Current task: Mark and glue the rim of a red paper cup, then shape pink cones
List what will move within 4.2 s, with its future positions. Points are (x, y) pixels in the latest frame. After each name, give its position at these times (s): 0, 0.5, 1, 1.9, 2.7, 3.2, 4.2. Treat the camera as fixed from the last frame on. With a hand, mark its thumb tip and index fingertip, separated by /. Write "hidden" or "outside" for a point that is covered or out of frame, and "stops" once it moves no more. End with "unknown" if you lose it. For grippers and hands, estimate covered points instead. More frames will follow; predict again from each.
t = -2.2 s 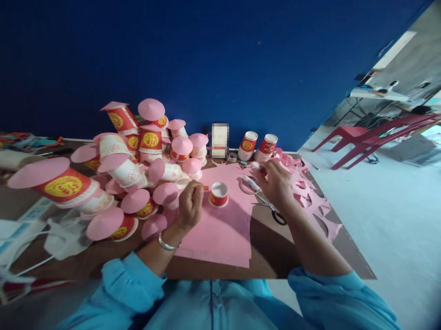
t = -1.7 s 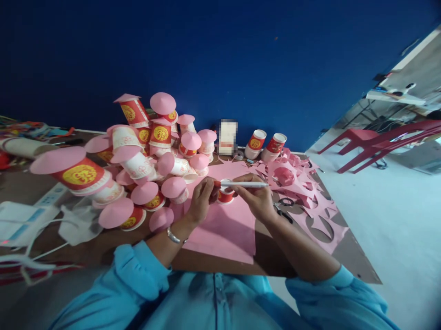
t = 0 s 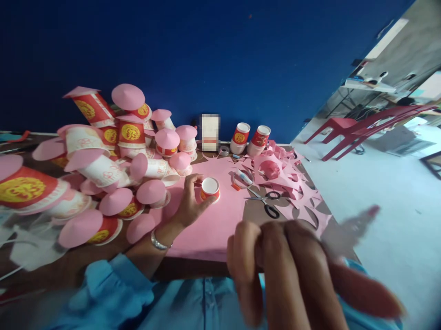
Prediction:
red paper cup with gold emblem: (210, 191) (209, 189) (205, 186) (209, 186) (207, 184) (206, 180) hidden
white marker with red end: hidden hidden (291, 198) (225, 177) (227, 180) (226, 181) (236, 193)
left hand: (214, 196)/(203, 178) (215, 196)/(204, 179) (204, 186)/(202, 174) (214, 197)/(215, 181) (215, 196)/(214, 181) (212, 196)/(211, 176) unknown

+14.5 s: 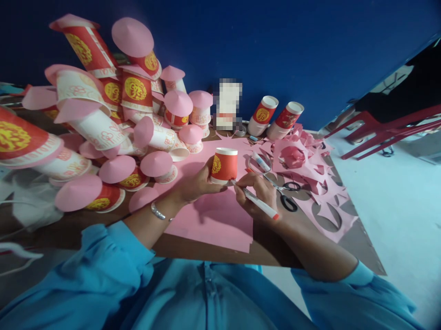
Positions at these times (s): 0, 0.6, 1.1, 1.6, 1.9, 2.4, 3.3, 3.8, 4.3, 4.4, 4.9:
white marker with red end: (257, 202) (262, 189) (260, 197) (260, 204) (260, 203) (261, 201) (256, 199) (256, 198) (255, 200) (256, 200) (259, 202)
left hand: (230, 188)/(228, 163) (225, 180)/(227, 154) (229, 181)/(227, 157) (230, 184)/(229, 161) (230, 185)/(230, 162) (225, 180)/(227, 154) (235, 184)/(218, 148) (233, 182)/(223, 155) (232, 184)/(225, 156) (231, 183)/(226, 157) (230, 184)/(227, 161)
right hand: (236, 185)/(236, 188) (240, 178)/(245, 172) (235, 186)/(239, 181) (236, 189)/(237, 189) (237, 188)/(238, 189) (238, 188)/(238, 186) (233, 187)/(235, 184) (235, 187)/(237, 185) (232, 188)/(234, 185) (233, 187)/(235, 184) (236, 187)/(237, 188)

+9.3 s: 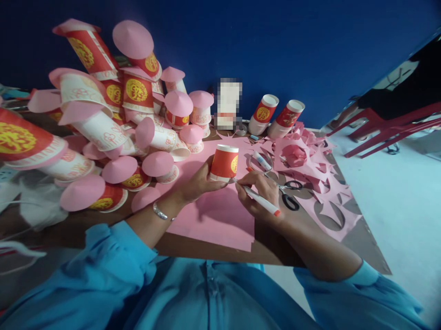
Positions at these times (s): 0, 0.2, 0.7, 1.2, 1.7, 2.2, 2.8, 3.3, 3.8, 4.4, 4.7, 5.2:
left hand: (231, 184)/(228, 162) (232, 184)/(228, 162) (234, 184)/(228, 162) (234, 185)/(229, 162) (233, 184)/(229, 162) (228, 180)/(227, 158) (227, 178)/(225, 154) (228, 179)/(227, 156) stops

